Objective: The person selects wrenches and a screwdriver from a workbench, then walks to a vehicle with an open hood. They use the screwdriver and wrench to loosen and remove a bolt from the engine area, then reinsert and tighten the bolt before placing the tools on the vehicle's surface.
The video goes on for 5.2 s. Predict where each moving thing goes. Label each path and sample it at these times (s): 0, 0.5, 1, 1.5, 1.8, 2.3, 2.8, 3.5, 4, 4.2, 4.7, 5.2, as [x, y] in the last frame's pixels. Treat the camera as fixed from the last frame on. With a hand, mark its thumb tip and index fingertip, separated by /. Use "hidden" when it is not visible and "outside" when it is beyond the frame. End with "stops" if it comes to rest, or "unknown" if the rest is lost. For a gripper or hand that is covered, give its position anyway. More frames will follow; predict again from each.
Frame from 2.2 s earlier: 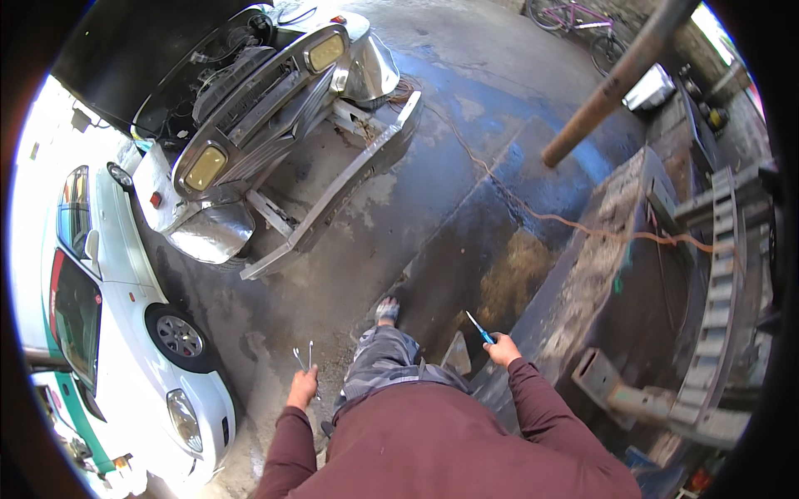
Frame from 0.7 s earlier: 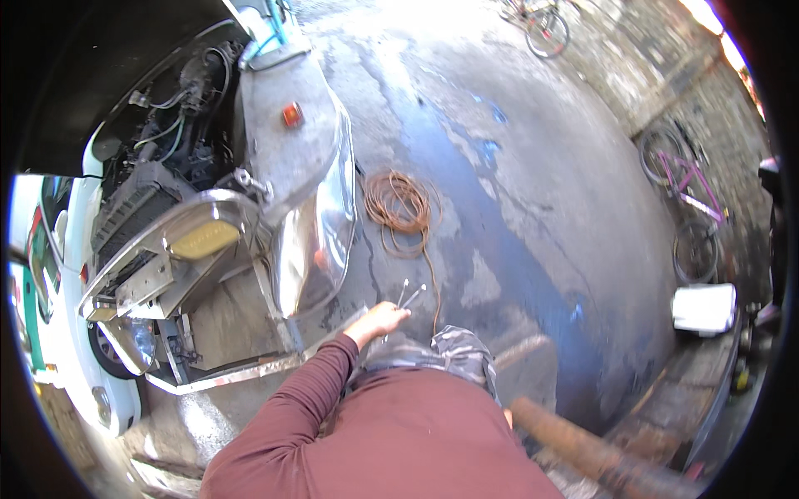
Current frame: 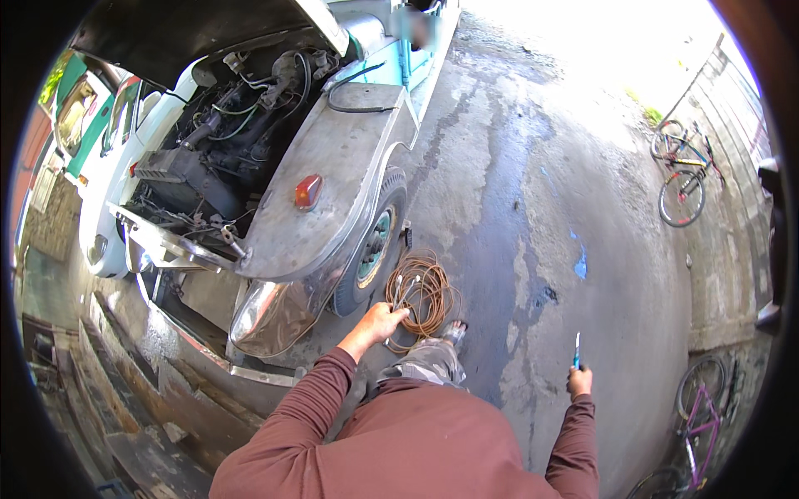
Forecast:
bunch of silver wrenches: [399, 297] [369, 184] [336, 153] [343, 151] [343, 144] stops
blue-handled screwdriver: [577, 357] [562, 308] [500, 165] [403, 108] [360, 98] [303, 122] [304, 131] [301, 132] stops
left hand: [408, 312]/[401, 318] [376, 192]/[368, 205] [343, 163]/[332, 168] [355, 157]/[335, 156] [323, 137]/[304, 142] [310, 126]/[287, 115] [316, 124]/[303, 122] stops
right hand: [567, 370]/[567, 370] [548, 324]/[551, 326] [509, 173]/[507, 166] [418, 109]/[409, 105] [373, 97]/[363, 95] [310, 120]/[307, 118] [304, 122]/[304, 123] stops

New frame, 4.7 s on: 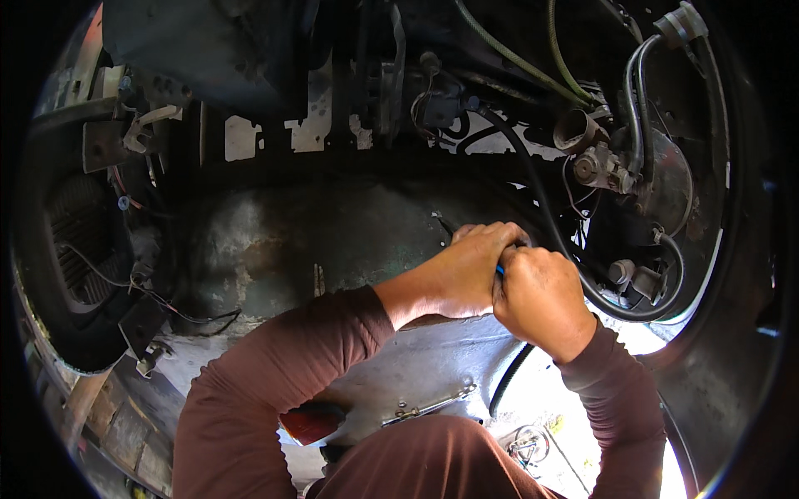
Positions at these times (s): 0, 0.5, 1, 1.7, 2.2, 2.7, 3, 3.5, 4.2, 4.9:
blue-handled screwdriver: [492, 262] [486, 248] [486, 255] [483, 262] [486, 264] [486, 248] [485, 241] [500, 258] [489, 250] [499, 254]
right hand: [501, 277]/[507, 270] [501, 272]/[507, 263] [501, 271]/[507, 269] [490, 276]/[498, 271] [492, 277]/[500, 267] [501, 269]/[509, 250] [500, 267]/[509, 250] [515, 273]/[524, 268] [504, 275]/[514, 268] [509, 267]/[514, 258]

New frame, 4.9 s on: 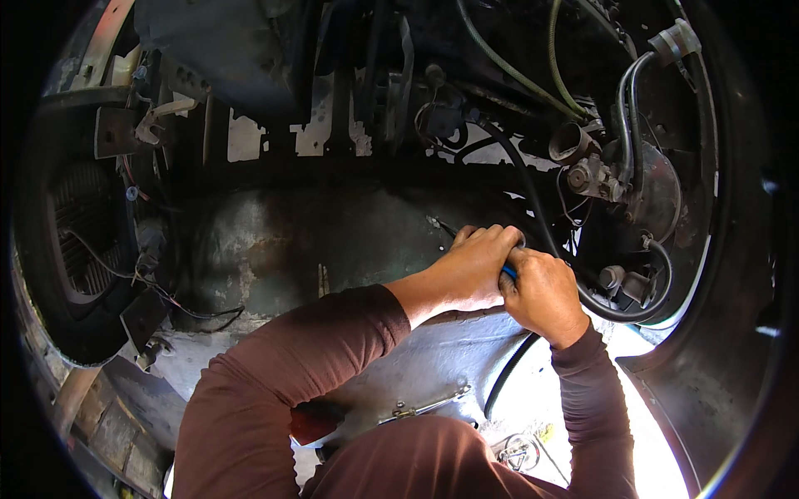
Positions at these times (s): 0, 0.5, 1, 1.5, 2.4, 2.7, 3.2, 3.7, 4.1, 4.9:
blue-handled screwdriver: [496, 262] [506, 234] [503, 232] [496, 245] [491, 245] [487, 244] [488, 242] [488, 237] [494, 238] [505, 247]
left hand: [507, 284]/[513, 241] [514, 241]/[513, 226] [508, 246]/[509, 231] [495, 256]/[504, 244] [493, 264]/[502, 246] [487, 260]/[498, 242] [492, 261]/[501, 249] [489, 256]/[500, 240] [494, 254]/[500, 244] [510, 258]/[511, 241]
right hand: [506, 274]/[510, 266] [516, 239]/[514, 225] [506, 240]/[511, 234] [504, 253]/[505, 245] [498, 258]/[497, 250] [493, 251]/[487, 242] [496, 250]/[496, 244] [494, 248]/[492, 239] [501, 250]/[499, 242] [512, 256]/[512, 243]

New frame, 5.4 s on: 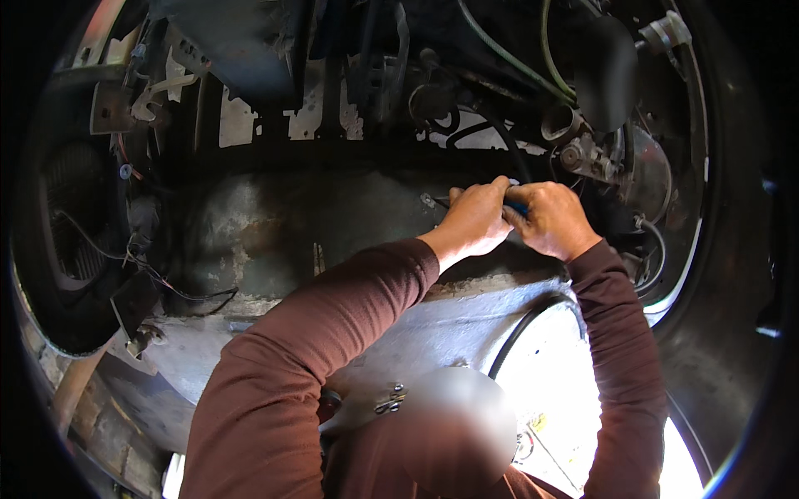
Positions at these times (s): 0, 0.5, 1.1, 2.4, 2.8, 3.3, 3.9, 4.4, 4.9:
blue-handled screwdriver: [494, 207] [490, 209] [485, 217] [476, 237] [471, 230] [469, 231] [487, 228] [483, 223] [481, 229]
left hand: [498, 217]/[498, 200] [494, 222]/[495, 208] [484, 227]/[494, 214] [483, 243]/[485, 238] [478, 239]/[480, 233] [473, 245]/[481, 233] [486, 240]/[495, 226] [493, 242]/[494, 223] [485, 240]/[493, 228]
right hand: [503, 213]/[502, 201] [496, 217]/[497, 207] [492, 224]/[495, 218] [480, 246]/[486, 237] [475, 240]/[483, 237] [480, 248]/[486, 242] [498, 234]/[502, 230] [498, 234]/[503, 231] [495, 240]/[500, 237]

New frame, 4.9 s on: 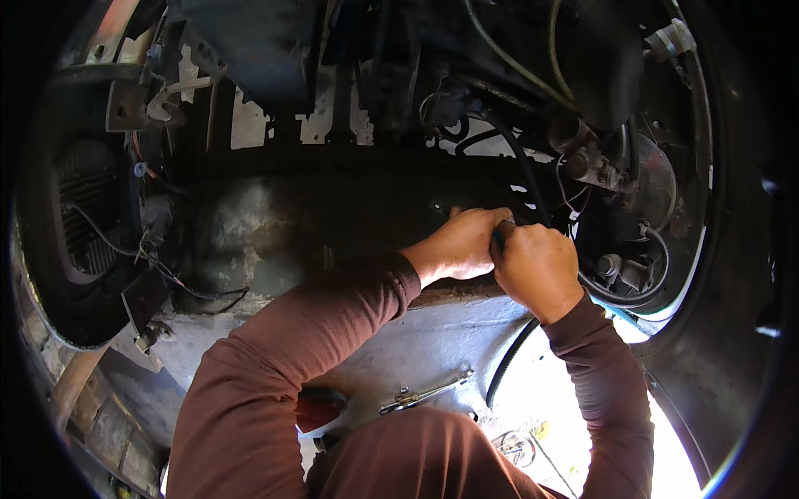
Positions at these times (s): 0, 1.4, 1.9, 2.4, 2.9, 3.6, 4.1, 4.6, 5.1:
blue-handled screwdriver: [492, 233] [429, 136] [460, 141] [443, 144] [444, 145] [448, 148] [456, 156] [452, 158] [449, 158]
left hand: [495, 244]/[503, 232] [455, 154]/[451, 130] [468, 165]/[471, 161] [460, 178]/[465, 159] [465, 167]/[468, 158] [460, 171]/[463, 164] [477, 175]/[472, 170] [469, 179]/[468, 173] [470, 176]/[465, 169]
right hand: [506, 244]/[510, 241] [403, 111]/[405, 102] [462, 87]/[456, 98] [415, 109]/[411, 97] [421, 92]/[423, 95] [431, 94]/[427, 97] [442, 96]/[441, 104] [440, 97]/[439, 105] [438, 100]/[434, 103]

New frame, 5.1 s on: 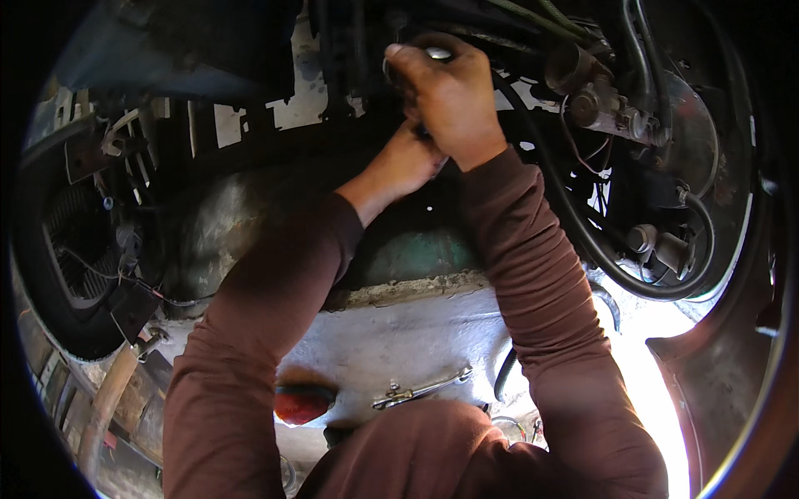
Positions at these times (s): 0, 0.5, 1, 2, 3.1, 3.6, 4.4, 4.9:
blue-handled screwdriver: [427, 122] [422, 120] [425, 130] [429, 127] [437, 136] [439, 138] [436, 124] [282, 167]
left hand: [461, 140]/[456, 132] [456, 137]/[451, 122] [457, 156]/[455, 147] [466, 153]/[471, 139] [471, 152]/[473, 139] [471, 153]/[477, 136] [467, 152]/[472, 137] [294, 195]/[277, 148]
right hand: [388, 57]/[392, 61] [376, 61]/[387, 80] [395, 66]/[407, 103] [410, 70]/[420, 108] [430, 81]/[432, 118] [428, 78]/[431, 117] [424, 80]/[427, 115] [571, 308]/[583, 263]

